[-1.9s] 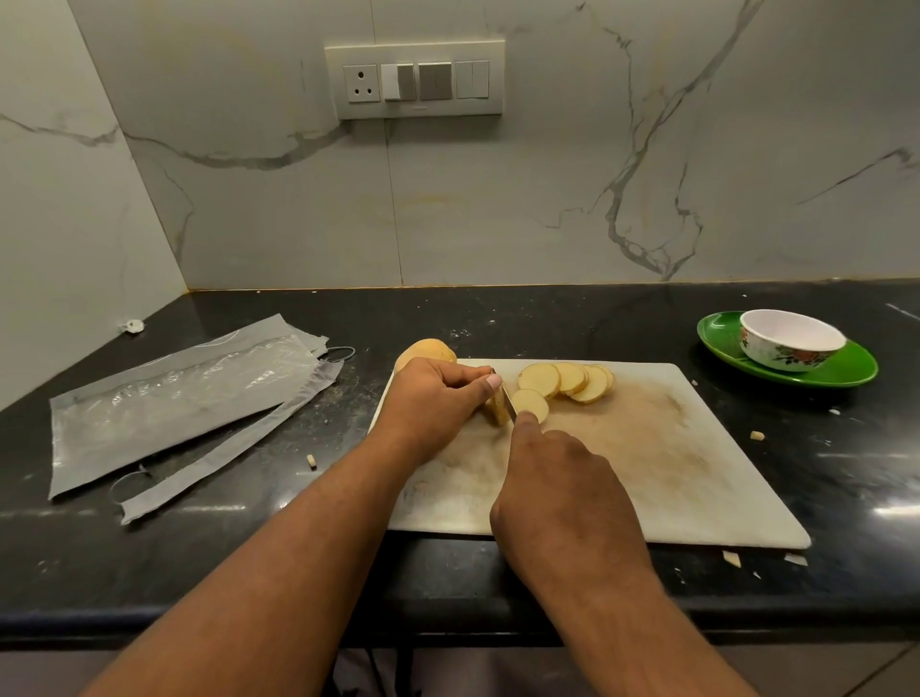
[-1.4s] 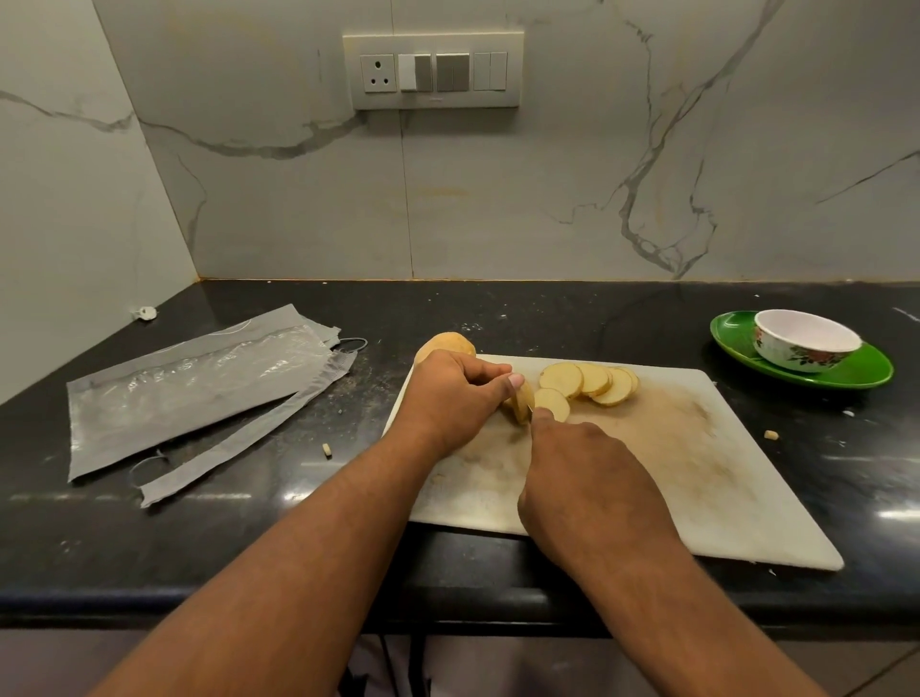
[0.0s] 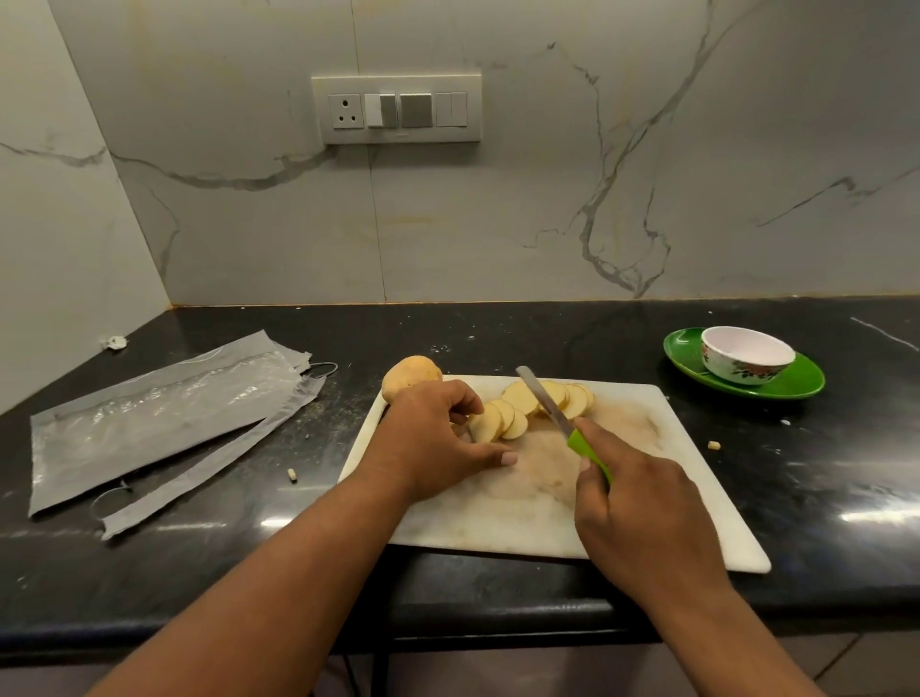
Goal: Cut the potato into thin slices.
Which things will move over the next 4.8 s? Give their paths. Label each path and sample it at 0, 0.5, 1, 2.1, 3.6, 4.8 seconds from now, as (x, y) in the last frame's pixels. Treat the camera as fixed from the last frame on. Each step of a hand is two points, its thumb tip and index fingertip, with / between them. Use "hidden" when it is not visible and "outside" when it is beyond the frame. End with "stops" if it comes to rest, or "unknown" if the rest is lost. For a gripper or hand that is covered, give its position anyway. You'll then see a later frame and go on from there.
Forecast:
knife with green handle: (563, 424) (565, 431) (564, 430) (514, 436) (484, 445) (483, 425)
whole potato: (411, 379) (411, 379) (423, 376) (445, 423) stops
cut potato end piece: (484, 423) (498, 389) (488, 387) stops
left hand: (516, 453)/(481, 414) (503, 389)/(494, 378) (455, 369)/(425, 328) (467, 441)/(444, 393) stops
right hand: (580, 450)/(570, 396) (579, 450)/(573, 392) (582, 449)/(577, 390) (528, 458)/(523, 382) (491, 476)/(482, 444) (492, 475)/(496, 389)

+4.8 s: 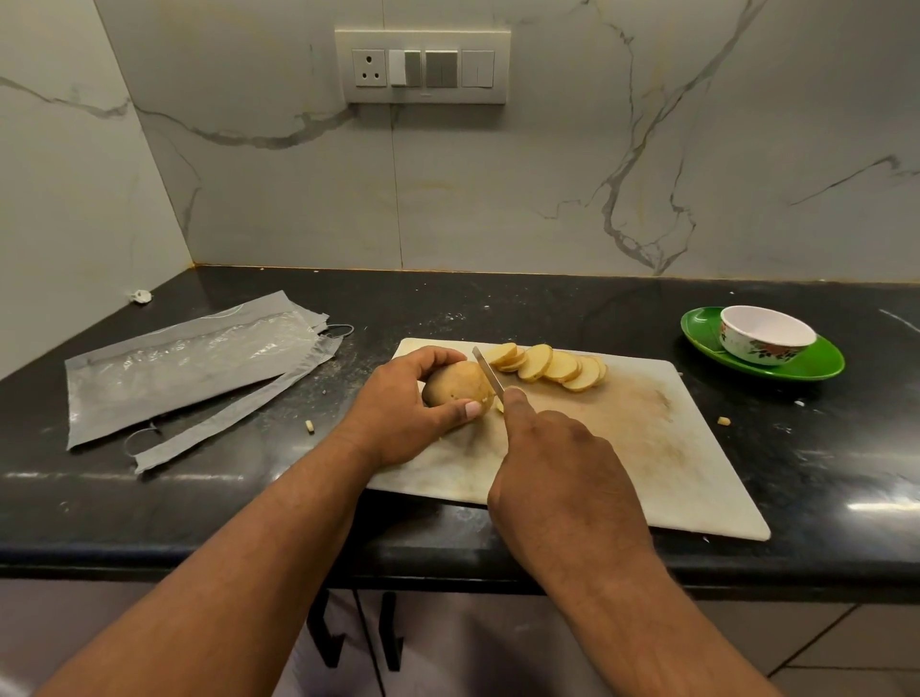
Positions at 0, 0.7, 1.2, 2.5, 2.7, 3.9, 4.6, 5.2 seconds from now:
knife with green handle: (496, 385) (492, 395) (489, 402) (483, 379) (483, 380) (521, 420) (482, 377) (481, 389)
right hand: (503, 434)/(511, 352) (499, 435)/(505, 363) (494, 412)/(490, 399) (492, 422)/(495, 353) (490, 420)/(496, 358) (534, 473)/(533, 388) (491, 427)/(496, 343) (486, 437)/(488, 366)

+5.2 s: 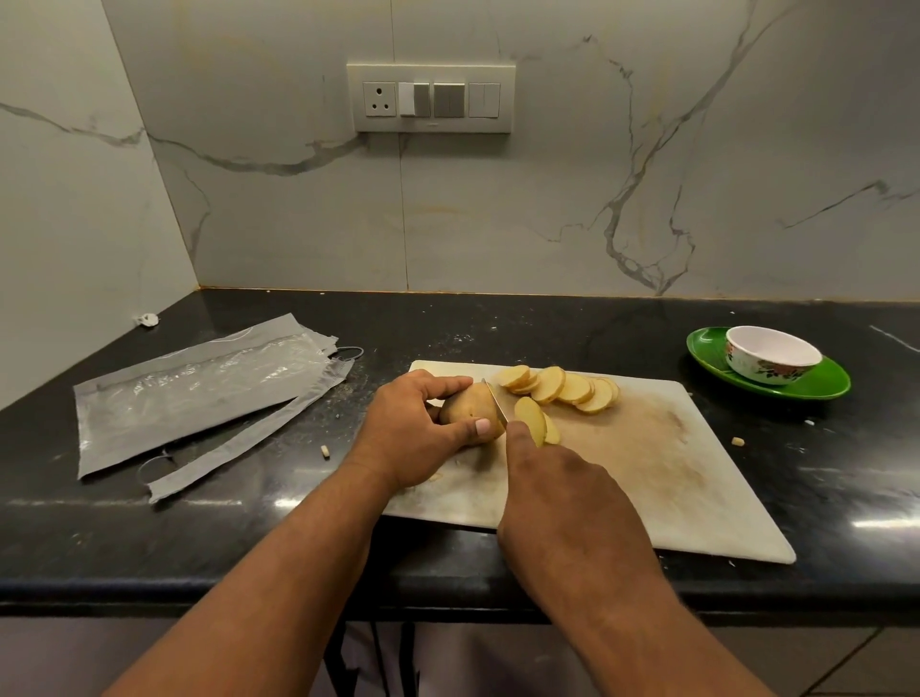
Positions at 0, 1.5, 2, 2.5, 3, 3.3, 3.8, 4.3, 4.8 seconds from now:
knife with green handle: (502, 412) (533, 417) (500, 402) (506, 433) (491, 405) (501, 430) (508, 449) (523, 431) (504, 395)
left hand: (488, 420)/(469, 370) (492, 423)/(468, 371) (491, 423)/(466, 371) (483, 409)/(461, 371) (486, 423)/(467, 375) (484, 419)/(468, 374) (482, 415)/(464, 372) (470, 410)/(466, 372) (490, 422)/(468, 374)
right hand: (508, 461)/(508, 389) (552, 466)/(548, 382) (512, 451)/(512, 372) (510, 477)/(512, 403) (507, 457)/(500, 414) (508, 461)/(499, 411) (510, 502)/(506, 434) (539, 468)/(529, 400) (527, 436)/(522, 353)

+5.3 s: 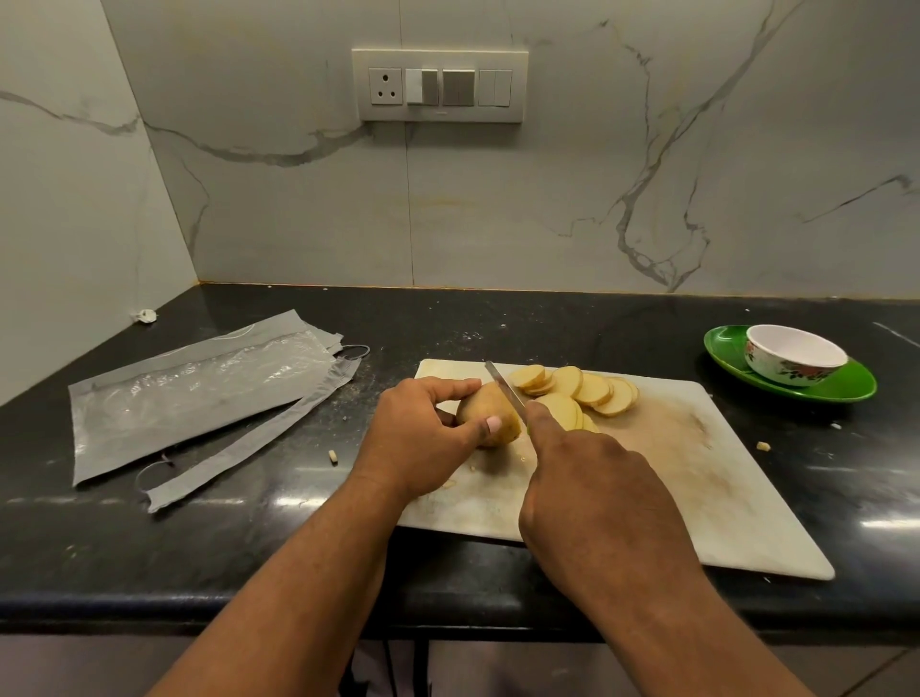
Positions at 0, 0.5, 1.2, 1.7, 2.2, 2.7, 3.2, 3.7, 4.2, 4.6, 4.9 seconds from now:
knife with green handle: (515, 398) (512, 403) (502, 390) (501, 396) (520, 426) (564, 420) (516, 408) (508, 405) (513, 432) (525, 458) (550, 469)
right hand: (535, 450)/(535, 358) (526, 460)/(530, 366) (521, 435)/(514, 368) (520, 434)/(513, 385) (527, 445)/(513, 430) (589, 468)/(578, 388) (531, 448)/(531, 372) (522, 448)/(521, 385) (519, 452)/(513, 411) (540, 516)/(527, 459) (577, 512)/(559, 437)

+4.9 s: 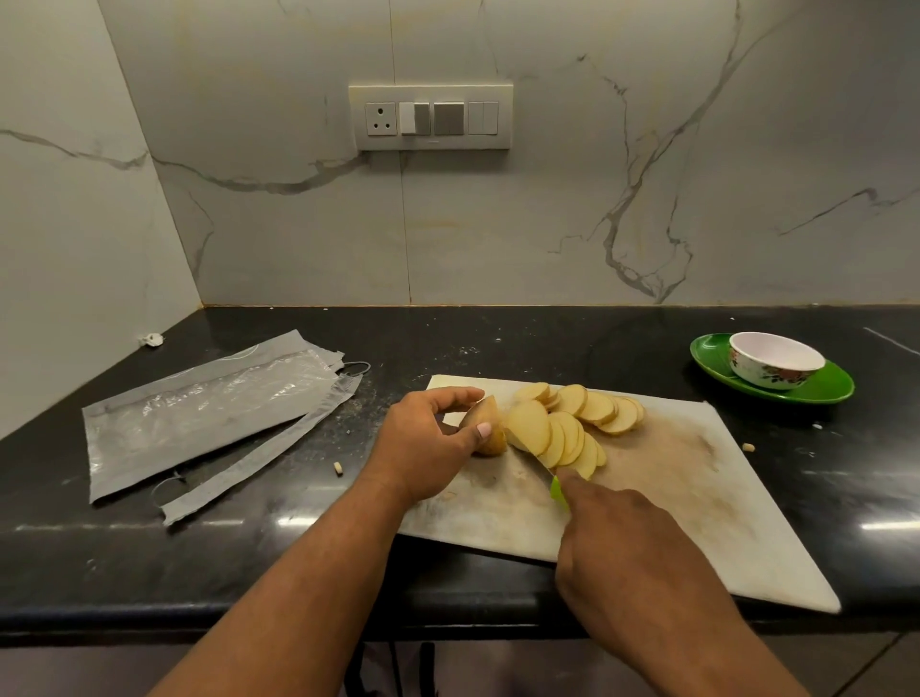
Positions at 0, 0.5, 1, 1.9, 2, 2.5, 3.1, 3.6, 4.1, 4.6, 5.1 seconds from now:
knife with green handle: (543, 473) (553, 427) (519, 379) (498, 381) (498, 382) (485, 377) (489, 396) (491, 394) (517, 441) (517, 418) (507, 400)
whole potato: (484, 427) (484, 426) (473, 403) (471, 386) (471, 387) (468, 389) (467, 390) (470, 389) (471, 392) (465, 388) (464, 399)
white cutting board: (586, 476) (586, 476) (566, 437) stops
left hand: (486, 428)/(482, 392) (501, 439)/(488, 392) (490, 411)/(467, 382) (488, 398)/(465, 367) (489, 396)/(465, 364) (480, 398)/(460, 376) (478, 399)/(462, 381) (482, 401)/(464, 379) (481, 400)/(463, 375) (491, 408)/(463, 371) (476, 404)/(460, 376)
right hand: (569, 512)/(551, 442) (561, 466)/(556, 410) (535, 391)/(526, 356) (510, 408)/(507, 354) (513, 408)/(507, 353) (514, 407)/(497, 350) (513, 423)/(499, 367) (503, 424)/(487, 384) (543, 466)/(517, 416) (537, 434)/(524, 385) (524, 419)/(522, 355)

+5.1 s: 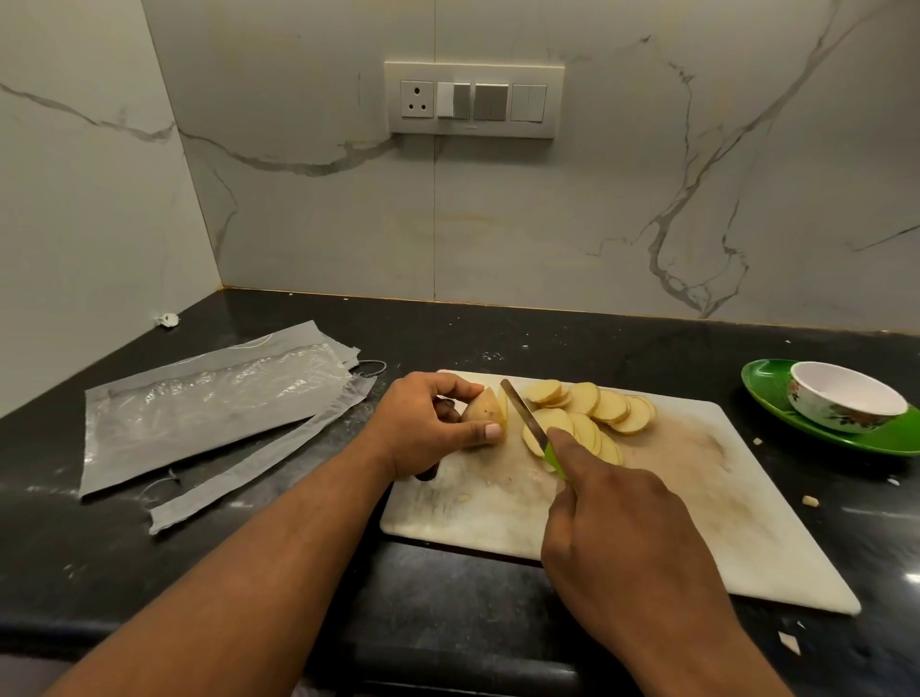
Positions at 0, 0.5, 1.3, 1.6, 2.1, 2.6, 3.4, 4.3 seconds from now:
knife with green handle: (536, 430) (573, 415) (503, 416) (501, 412) (491, 396) (489, 396) (535, 476) (527, 454)
whole potato: (484, 415) (483, 416) (485, 418) (485, 418) (484, 416) (484, 413) (483, 413) (461, 413)
left hand: (498, 423)/(482, 388) (499, 431)/(481, 393) (499, 435)/(481, 394) (498, 433)/(480, 393) (498, 436)/(482, 395) (498, 431)/(482, 401) (492, 424)/(480, 396) (446, 412)/(466, 400)
right hand: (554, 455)/(558, 379) (595, 440)/(594, 375) (526, 454)/(525, 373) (522, 457)/(523, 372) (517, 439)/(511, 370) (497, 443)/(494, 399) (562, 505)/(538, 447) (551, 500)/(547, 419)

